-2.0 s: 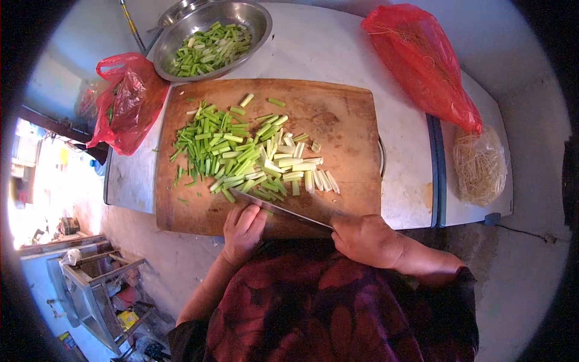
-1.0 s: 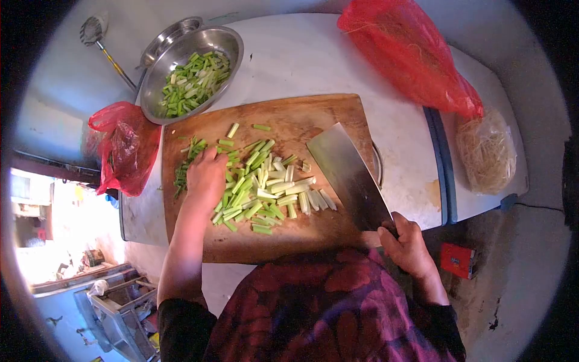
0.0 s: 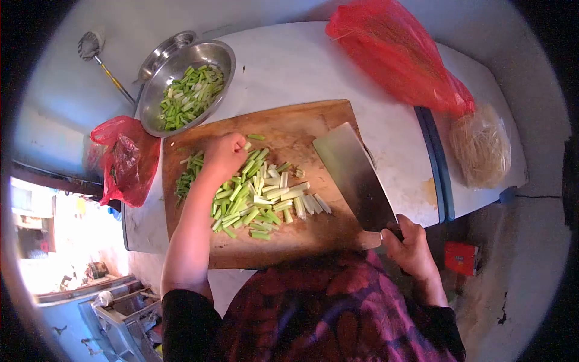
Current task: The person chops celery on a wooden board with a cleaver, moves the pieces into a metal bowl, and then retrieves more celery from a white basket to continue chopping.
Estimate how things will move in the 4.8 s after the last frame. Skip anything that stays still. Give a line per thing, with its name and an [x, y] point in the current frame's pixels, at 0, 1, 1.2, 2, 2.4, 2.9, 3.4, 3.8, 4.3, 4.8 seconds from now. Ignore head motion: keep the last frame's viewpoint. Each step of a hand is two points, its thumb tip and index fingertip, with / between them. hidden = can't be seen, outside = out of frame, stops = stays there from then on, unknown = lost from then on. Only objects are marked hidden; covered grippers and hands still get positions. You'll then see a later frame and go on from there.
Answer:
steel cleaver with dark handle: [358, 182] [361, 184] [350, 199] [307, 241] [306, 245] [322, 205] [342, 190] [314, 210] [328, 207] [353, 219]
short pale celery piece: [247, 146] [240, 148] [247, 170] [271, 243] [270, 244] hidden hidden hidden hidden hidden
left hand: [246, 155]/[242, 149] [239, 155]/[240, 152] [264, 235]/[266, 228] [273, 253]/[274, 248] [274, 251]/[274, 246] [255, 237]/[251, 230] [245, 217]/[243, 210] [233, 249]/[233, 241] [191, 188]/[173, 168] [222, 240]/[191, 189]
right hand: [386, 233]/[389, 231] [391, 235]/[393, 232] [385, 244]/[391, 236] [356, 262]/[361, 253] [354, 261]/[357, 254] [364, 241]/[368, 232] [385, 226]/[385, 216] [362, 243]/[363, 231] [339, 256]/[339, 262] [357, 258]/[354, 260]

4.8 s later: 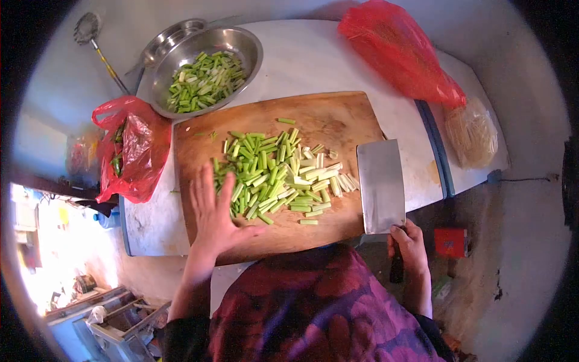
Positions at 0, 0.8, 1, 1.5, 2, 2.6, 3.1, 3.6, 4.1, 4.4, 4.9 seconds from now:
steel cleaver with dark handle: [383, 195] [378, 188] [374, 174] [362, 163] stops
pile of chopped celery: [274, 176] [278, 168] [277, 171] [277, 169] [270, 164] [254, 151] [205, 82] stops
left hand: [263, 226]/[230, 170] [299, 212]/[264, 171] [295, 234]/[253, 179] [284, 212]/[246, 155] [270, 176]/[258, 156] [219, 131]/[222, 118] [169, 72]/[180, 71] [263, 154]/[256, 132] [282, 228]/[248, 172] [269, 193]/[253, 149] [253, 166]/[243, 145]
right hand: [393, 228]/[391, 230] [385, 220]/[382, 223] [382, 201]/[378, 201] [344, 199]/[364, 169] [275, 168]/[276, 149] [233, 130]/[230, 113] [203, 60]/[201, 62] [262, 142]/[260, 126] [277, 220]/[282, 168] [259, 174]/[262, 148] [255, 151]/[247, 148]

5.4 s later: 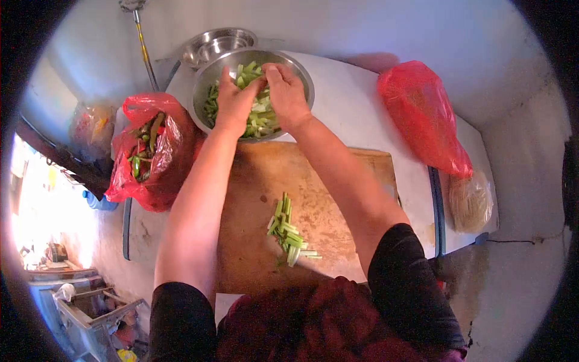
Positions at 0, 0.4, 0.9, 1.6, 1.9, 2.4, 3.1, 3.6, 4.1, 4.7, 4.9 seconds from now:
steel cleaver with dark handle: [381, 222] [381, 222] [381, 222] [374, 239] [334, 235] [301, 218] [441, 206] [412, 211] [357, 207] [350, 237] [350, 237]
left hand: [257, 80]/[243, 64] [270, 156]/[270, 148] [294, 254]/[287, 214] [315, 248]/[303, 206] [308, 234]/[287, 198] [301, 197]/[288, 166] [371, 208]/[376, 204] [318, 119]/[313, 100] [213, 262]/[206, 257] [245, 361]/outside outside
right hand: [270, 68]/[260, 69] [287, 169]/[284, 164] [335, 232]/[332, 215] [375, 272]/[382, 260] [342, 274]/[349, 258] [303, 247]/[309, 229] [428, 241]/[435, 236] [411, 259]/[420, 245] [370, 242]/[371, 230] [315, 318]/[304, 312] [280, 360]/[266, 358]

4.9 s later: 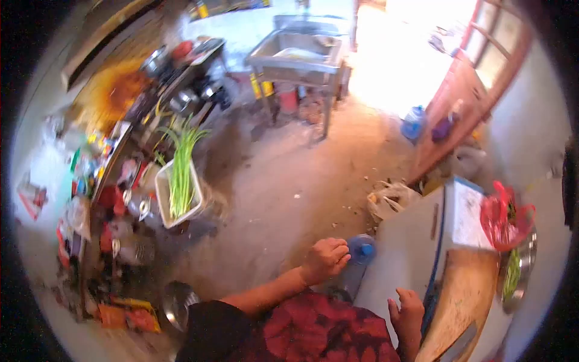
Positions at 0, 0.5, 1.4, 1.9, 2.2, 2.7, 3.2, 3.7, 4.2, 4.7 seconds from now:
bunch of long celery stalks: [179, 172] [179, 172] [179, 172] [184, 176] [187, 177] [175, 172] [151, 167] [135, 157] [139, 164] [155, 144]
left hand: [347, 256]/[346, 250] [231, 228]/[228, 225] [178, 210]/[173, 210] [184, 199]/[175, 195] [187, 196]/[182, 195] [176, 191]/[175, 193] [155, 187]/[151, 187] [139, 178]/[138, 179] [147, 167]/[149, 168] [167, 154]/[169, 156]
right hand: [389, 303]/[398, 291] [284, 228]/[287, 219] [234, 184]/[238, 179] [220, 190]/[226, 185] [217, 192]/[224, 187] [213, 187]/[218, 182] [196, 176]/[202, 173] [183, 170]/[188, 166] [162, 178]/[165, 182] [168, 162]/[172, 156]

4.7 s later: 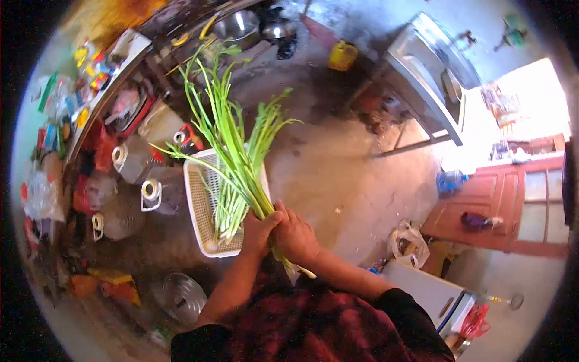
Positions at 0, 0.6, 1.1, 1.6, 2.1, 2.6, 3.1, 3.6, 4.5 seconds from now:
bunch of long celery stalks: [237, 163] [449, 252] [474, 283] [478, 324] [449, 355] [450, 355] [445, 356] [443, 360] outside
left hand: [277, 210]/[273, 203] [452, 285]/[452, 281] [464, 305]/[466, 301] [463, 336]/[464, 333] [438, 359]/[436, 358] outside [427, 361]/outside outside outside
right hand: [274, 223]/[277, 205] [437, 291]/[423, 276] [445, 318]/[444, 307] [444, 344]/[459, 346] outside outside outside outside outside

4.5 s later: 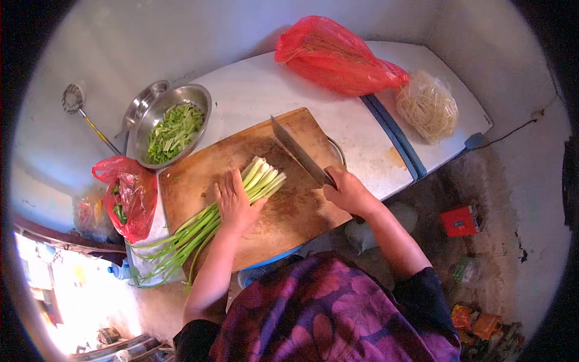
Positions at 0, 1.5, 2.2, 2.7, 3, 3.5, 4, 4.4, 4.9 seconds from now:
steel cleaver with dark handle: [301, 157] [276, 174] [261, 166] [273, 155] [273, 171] [260, 166] [268, 169] [261, 172] [258, 184]
bunch of long celery stalks: [211, 217] [218, 218] [220, 216] [219, 214] [215, 222] [212, 225] [204, 229] [204, 233] [205, 234]
left hand: [260, 196]/[239, 173] [264, 192]/[244, 173] [251, 191]/[244, 174] [261, 193]/[235, 163] [256, 194]/[240, 180] [248, 196]/[242, 182] [247, 211]/[223, 186] [243, 209]/[228, 194] [245, 207]/[232, 196]
right hand: [321, 187]/[327, 178] [308, 200]/[312, 187] [289, 190]/[295, 180] [304, 182]/[311, 175] [305, 196]/[305, 181] [285, 185]/[288, 172] [300, 201]/[304, 189] [291, 202]/[294, 188] [288, 208]/[290, 195]

